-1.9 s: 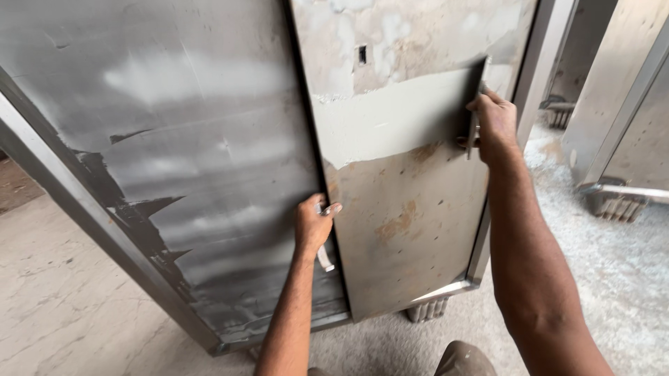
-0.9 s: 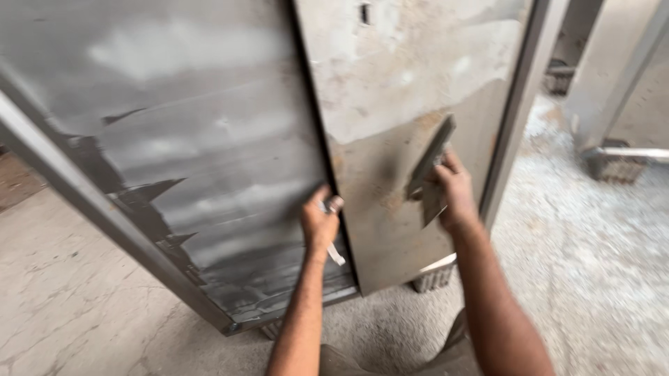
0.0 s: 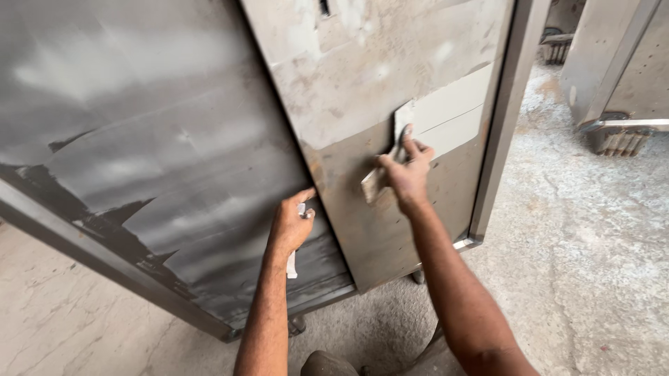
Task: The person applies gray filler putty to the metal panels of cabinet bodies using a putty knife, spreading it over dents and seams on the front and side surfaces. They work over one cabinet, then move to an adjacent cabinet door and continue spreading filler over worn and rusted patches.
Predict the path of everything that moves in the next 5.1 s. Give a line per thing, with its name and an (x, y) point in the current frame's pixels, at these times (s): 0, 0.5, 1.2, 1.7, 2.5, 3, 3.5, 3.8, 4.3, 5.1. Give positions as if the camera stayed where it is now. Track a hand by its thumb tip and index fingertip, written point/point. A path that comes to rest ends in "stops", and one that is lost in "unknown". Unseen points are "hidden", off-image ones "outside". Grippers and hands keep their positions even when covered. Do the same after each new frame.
wide flat metal putty spreader: (389, 153) (318, 185) (408, 209) (487, 103) (325, 189) (411, 216) (436, 172) (450, 191) (468, 169) (336, 218)
narrow bent metal scraper strip: (294, 249) (244, 243) (283, 214) (280, 199) (273, 192) (296, 228) (310, 259) (314, 253) (310, 241) (299, 244)
left hand: (311, 205)/(313, 187) (238, 199)/(236, 172) (279, 163)/(263, 113) (291, 158)/(265, 102) (293, 152)/(266, 93) (303, 183)/(282, 138) (311, 225)/(291, 181) (309, 217)/(286, 178) (307, 206)/(294, 168) (313, 203)/(306, 163)
right hand: (380, 157)/(406, 138) (293, 185)/(334, 156) (405, 213)/(420, 198) (480, 111)/(480, 88) (321, 192)/(331, 172) (412, 247)/(401, 220) (427, 206)/(422, 180) (439, 210)/(440, 188) (461, 177)/(471, 152) (305, 234)/(331, 211)

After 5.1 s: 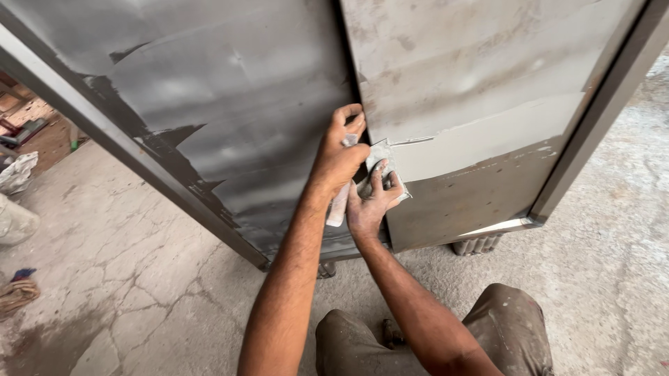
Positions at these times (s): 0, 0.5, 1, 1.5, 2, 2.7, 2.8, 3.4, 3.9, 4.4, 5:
wide flat metal putty spreader: (383, 172) (462, 203) (520, 178) (564, 114) (385, 172) (488, 199) (495, 185) (487, 207) (532, 185) (458, 195) (375, 209)
narrow bent metal scraper strip: (341, 192) (345, 190) (344, 192) (335, 188) (331, 183) (376, 243) (377, 250) (377, 255) (374, 261) (367, 265) (321, 271)
left hand: (362, 152)/(360, 106) (361, 150)/(356, 109) (355, 155)/(349, 111) (349, 154)/(344, 106) (359, 145)/(353, 92) (371, 205)/(358, 176) (371, 212)/(357, 185) (372, 222)/(363, 194) (372, 230)/(365, 212) (374, 239)/(372, 215) (317, 244)/(308, 215)
right hand: (348, 184)/(378, 164) (479, 226)/(460, 198) (507, 182)/(532, 151) (548, 127)/(558, 100) (377, 191)/(390, 167) (487, 231)/(479, 206) (492, 214)/(481, 193) (477, 227)/(480, 205) (520, 196)/(539, 171) (446, 199)/(466, 181) (351, 209)/(387, 195)

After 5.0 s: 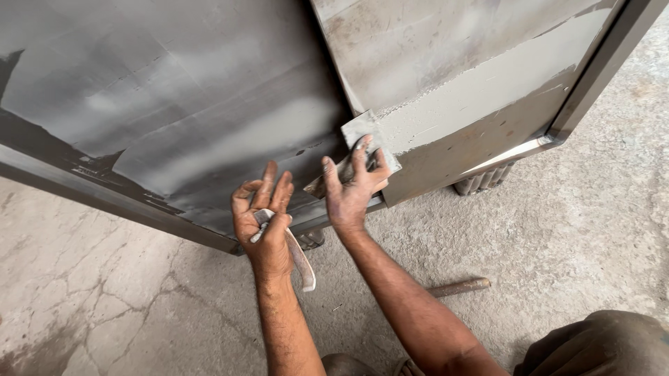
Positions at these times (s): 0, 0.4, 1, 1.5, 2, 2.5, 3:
wide flat metal putty spreader: (355, 157) (439, 188) (583, 58) (469, 115) (342, 183) (523, 150) (536, 117)
narrow bent metal scraper strip: (295, 251) (326, 238) (354, 220) (356, 222) (322, 231) (365, 221) (357, 222)
left hand: (284, 217)/(263, 181) (316, 199)/(307, 168) (356, 181)/(341, 150) (360, 186)/(341, 146) (311, 195)/(267, 148) (364, 181)/(344, 140) (355, 187)/(342, 152)
right hand: (324, 163)/(368, 137) (418, 193)/(437, 174) (571, 69)/(590, 25) (460, 130)/(467, 101) (342, 198)/(347, 172) (515, 159)/(533, 126) (514, 130)/(526, 110)

